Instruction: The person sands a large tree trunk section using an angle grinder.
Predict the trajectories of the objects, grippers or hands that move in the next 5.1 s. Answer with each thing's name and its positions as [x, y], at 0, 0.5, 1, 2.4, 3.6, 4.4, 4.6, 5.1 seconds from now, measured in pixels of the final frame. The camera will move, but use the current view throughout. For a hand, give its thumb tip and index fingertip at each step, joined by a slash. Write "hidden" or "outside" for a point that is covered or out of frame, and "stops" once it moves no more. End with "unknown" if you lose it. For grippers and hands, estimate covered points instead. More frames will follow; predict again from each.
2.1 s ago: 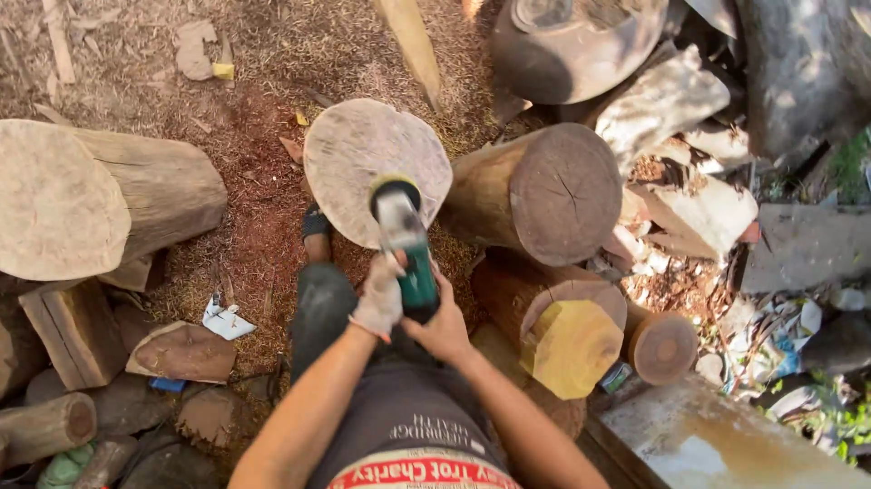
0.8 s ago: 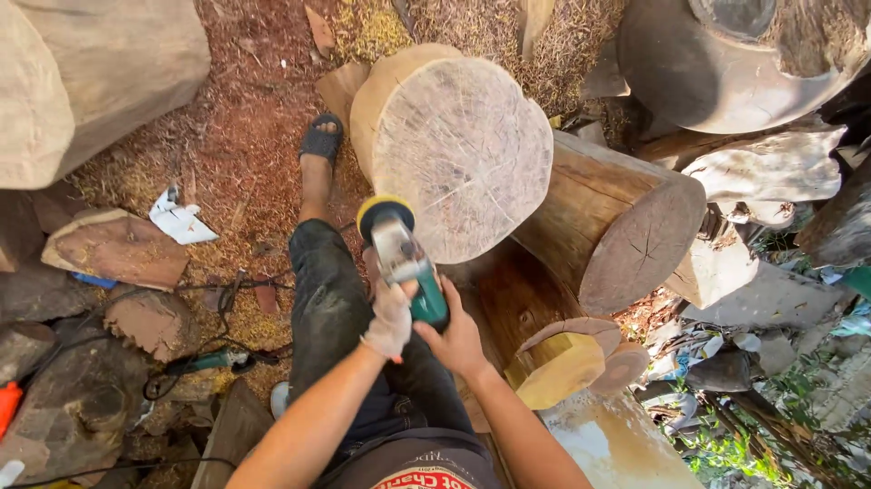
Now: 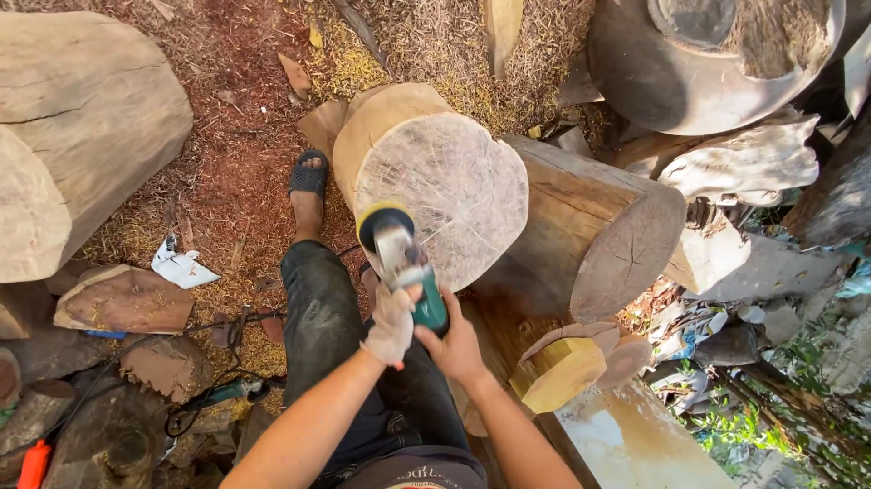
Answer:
green angle grinder with yellow sanding disc: [404, 266] [402, 241] [422, 254] [531, 200] [471, 178] [548, 232] [541, 196] [529, 223]
left hand: [413, 290]/[414, 268] [413, 265]/[412, 249] [433, 240]/[436, 228] [547, 210]/[527, 221] [475, 181]/[471, 181] [559, 234]/[547, 232] [571, 203]/[552, 195] [550, 231]/[535, 218]
right hand: [415, 330]/[444, 288] [412, 307]/[443, 264] [431, 302]/[456, 269] [499, 257]/[511, 251] [459, 252]/[489, 227] [515, 279]/[520, 262] [503, 255]/[511, 237] [497, 276]/[505, 259]

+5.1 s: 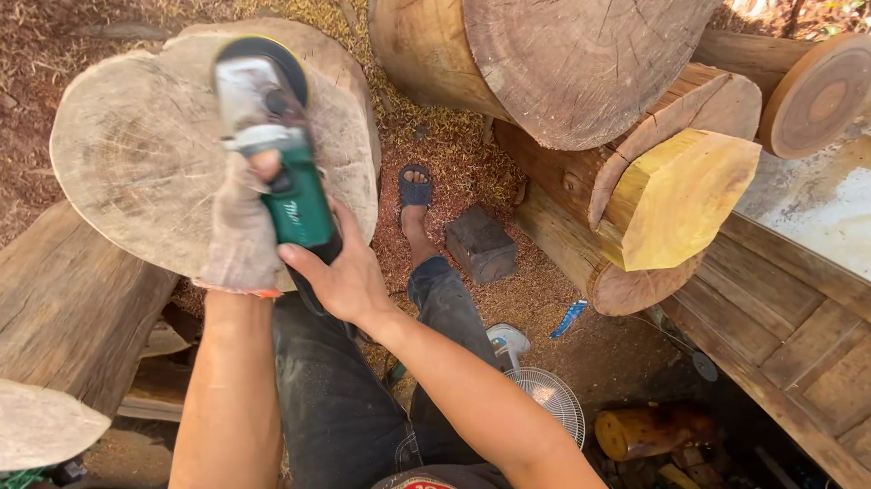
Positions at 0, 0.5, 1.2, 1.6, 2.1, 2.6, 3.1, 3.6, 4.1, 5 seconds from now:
green angle grinder with yellow sanding disc: [278, 156] [269, 160] [221, 118] [192, 130] [354, 220] [378, 197] [406, 270] [420, 262] [408, 246] [371, 282]
left hand: [278, 158]/[287, 141] [268, 166]/[281, 143] [201, 107]/[236, 95] [165, 124]/[201, 107] [365, 243]/[370, 238] [387, 217]/[391, 205] [418, 293]/[424, 273] [430, 275]/[431, 255] [415, 277]/[410, 240] [384, 312]/[381, 286]
right hand: [284, 253]/[336, 197] [277, 260]/[323, 200] [239, 227]/[294, 170] [219, 238]/[279, 175] [363, 309]/[389, 255] [403, 286]/[424, 227] [442, 338]/[451, 279] [456, 321]/[461, 266] [446, 312]/[450, 259] [412, 343]/[413, 286]

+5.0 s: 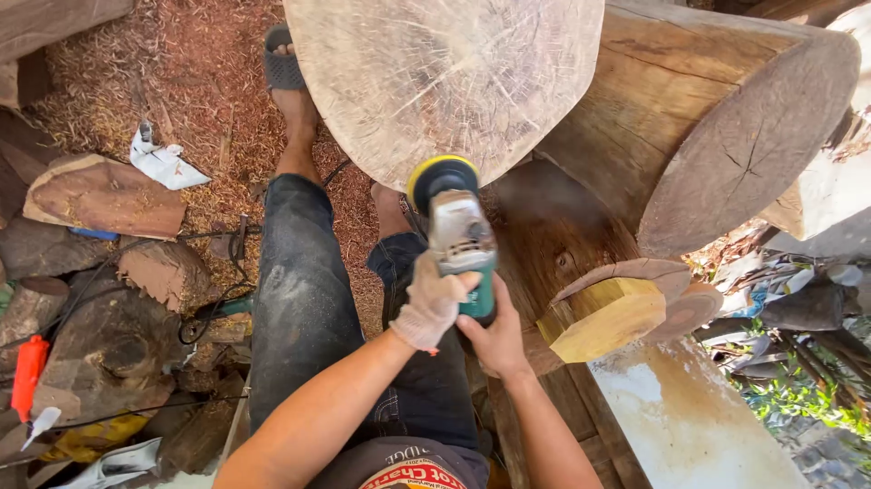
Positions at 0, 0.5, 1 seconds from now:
green angle grinder with yellow sanding disc: [460, 242] [495, 251] [463, 260]
left hand: [473, 278]/[475, 253] [505, 285]/[507, 259] [478, 292]/[479, 269]
right hand: [458, 316]/[483, 268] [483, 322]/[503, 284] [464, 335]/[492, 286]

